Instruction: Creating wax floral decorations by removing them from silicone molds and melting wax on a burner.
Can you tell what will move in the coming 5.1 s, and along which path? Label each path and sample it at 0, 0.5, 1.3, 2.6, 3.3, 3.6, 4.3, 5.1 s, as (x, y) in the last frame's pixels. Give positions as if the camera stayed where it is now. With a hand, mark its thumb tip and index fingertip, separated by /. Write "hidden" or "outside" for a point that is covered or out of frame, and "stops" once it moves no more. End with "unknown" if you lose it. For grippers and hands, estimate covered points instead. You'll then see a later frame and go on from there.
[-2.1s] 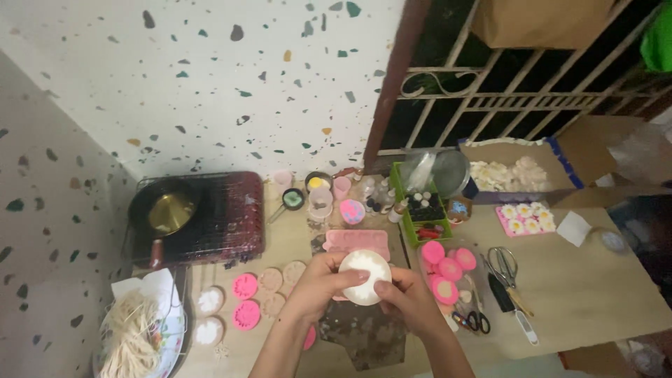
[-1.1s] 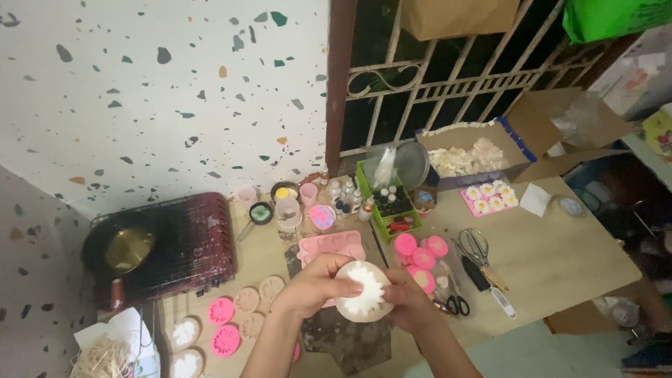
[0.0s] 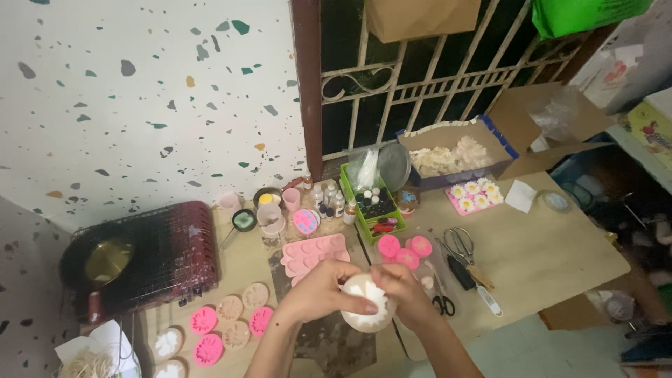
round beige silicone mold: (368, 302) (401, 290) (430, 282) (427, 276) (412, 290) (401, 280) (410, 284) (441, 286)
white wax flower: (368, 302) (401, 290) (429, 282) (426, 276) (408, 291) (402, 286) (411, 290) (479, 259)
left hand: (371, 311)/(368, 298) (404, 289)/(402, 283) (429, 279)/(435, 267) (426, 277)/(427, 269) (400, 283)/(410, 277) (392, 283)/(399, 278) (393, 279)/(401, 280) (446, 274)/(449, 272)
right hand: (375, 274)/(367, 286) (423, 261)/(423, 267) (453, 286)/(442, 294) (425, 300)/(426, 293) (429, 308)/(422, 306) (421, 295)/(414, 285) (398, 306)/(436, 261) (479, 265)/(487, 244)

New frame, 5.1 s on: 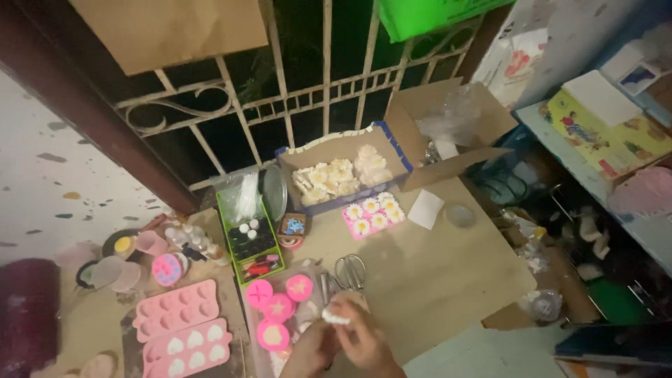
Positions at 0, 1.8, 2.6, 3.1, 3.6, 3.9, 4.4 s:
round beige silicone mold: (328, 328) outside outside outside outside outside outside
left hand: (333, 313)/(339, 309) outside outside outside outside outside outside
right hand: (338, 321)/(344, 297) (322, 269)/(322, 261) outside outside outside outside outside

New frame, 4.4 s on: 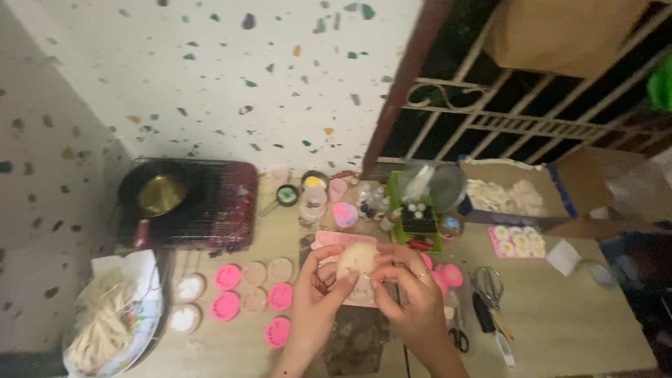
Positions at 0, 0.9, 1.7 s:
round beige silicone mold: (358, 262) (396, 279) (405, 284)
short candle wick: (368, 274) (404, 287) (406, 289)
left hand: (352, 275)/(343, 249) (394, 291)/(378, 253) (406, 296)/(382, 258)
right hand: (374, 285)/(378, 280) (412, 296)/(417, 289) (411, 297)/(416, 286)

